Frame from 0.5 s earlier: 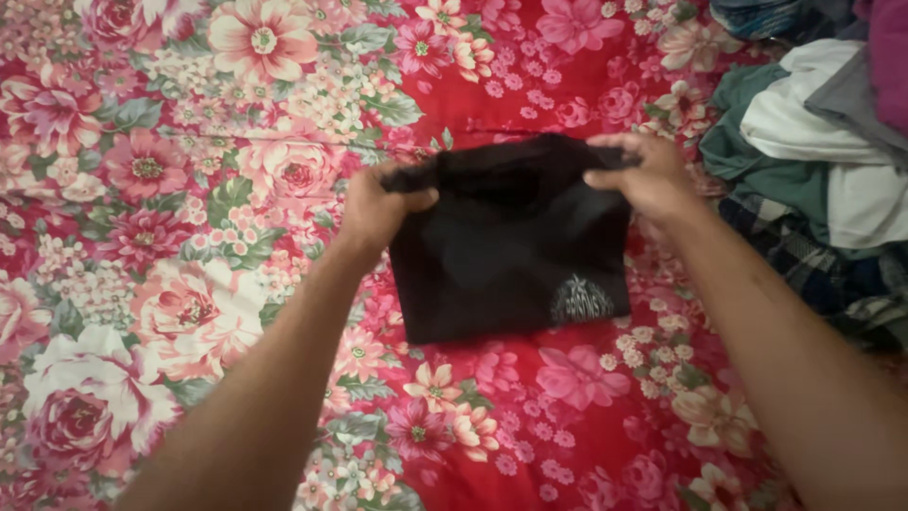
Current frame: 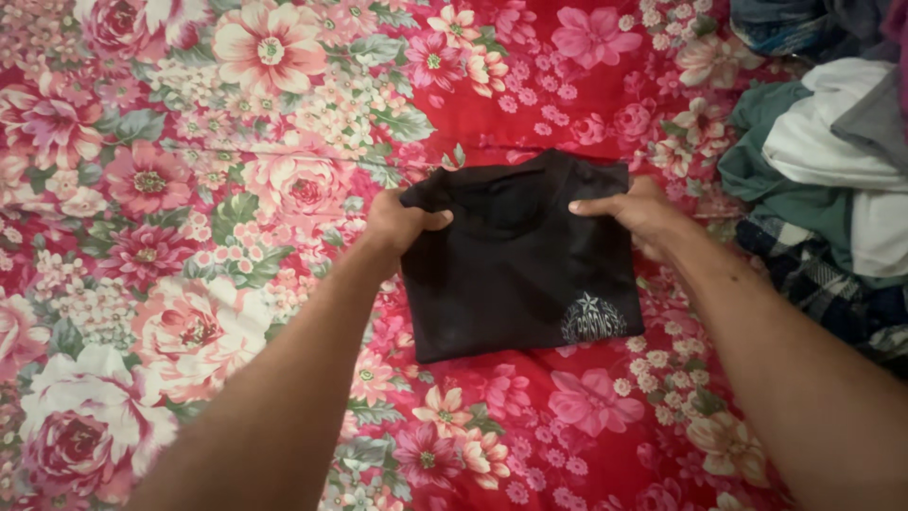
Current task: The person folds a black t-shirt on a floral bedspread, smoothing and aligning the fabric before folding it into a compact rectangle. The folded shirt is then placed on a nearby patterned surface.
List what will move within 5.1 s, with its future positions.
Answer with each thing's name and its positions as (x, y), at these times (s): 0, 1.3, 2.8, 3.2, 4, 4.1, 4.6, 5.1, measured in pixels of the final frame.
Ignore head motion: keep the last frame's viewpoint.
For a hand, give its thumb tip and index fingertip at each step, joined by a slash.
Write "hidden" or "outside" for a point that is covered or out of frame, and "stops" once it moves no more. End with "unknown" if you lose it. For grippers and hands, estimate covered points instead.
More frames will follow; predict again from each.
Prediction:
folded black t-shirt with white logo: (519, 258) (492, 277) hidden hidden hidden hidden hidden hidden
left hand: (449, 219)/(441, 204) (296, 223)/(278, 180) unknown
right hand: (575, 211)/(578, 197) (658, 247)/(703, 170) unknown

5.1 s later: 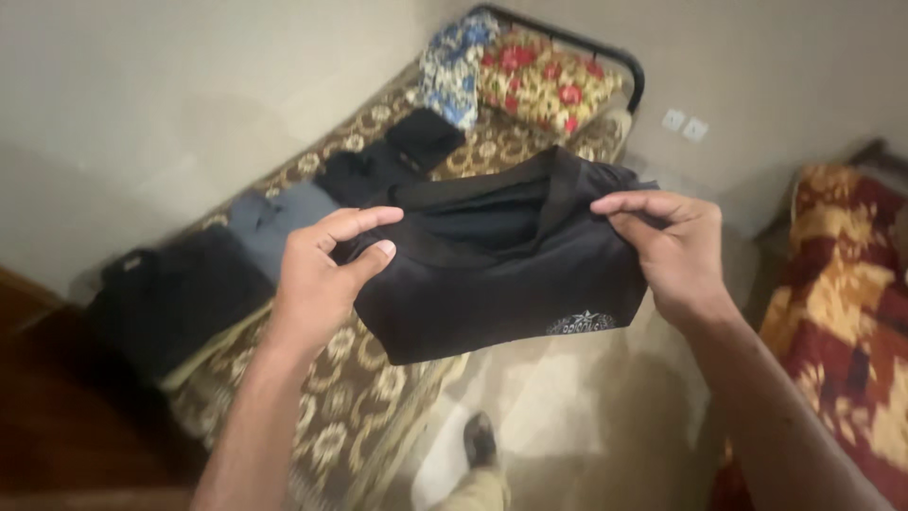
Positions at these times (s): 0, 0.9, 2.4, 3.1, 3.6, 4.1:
folded black t-shirt with white logo: (499, 261) outside (513, 102) (495, 145) (501, 173) (495, 144)
left hand: (390, 253)/(396, 220) outside (488, 116)/(482, 108) (474, 157)/(471, 153) (463, 184)/(461, 178) (453, 151)/(446, 150)
right hand: (614, 217)/(601, 209) outside (527, 86)/(520, 88) (507, 125)/(501, 128) (500, 151)/(492, 150) (482, 121)/(477, 117)

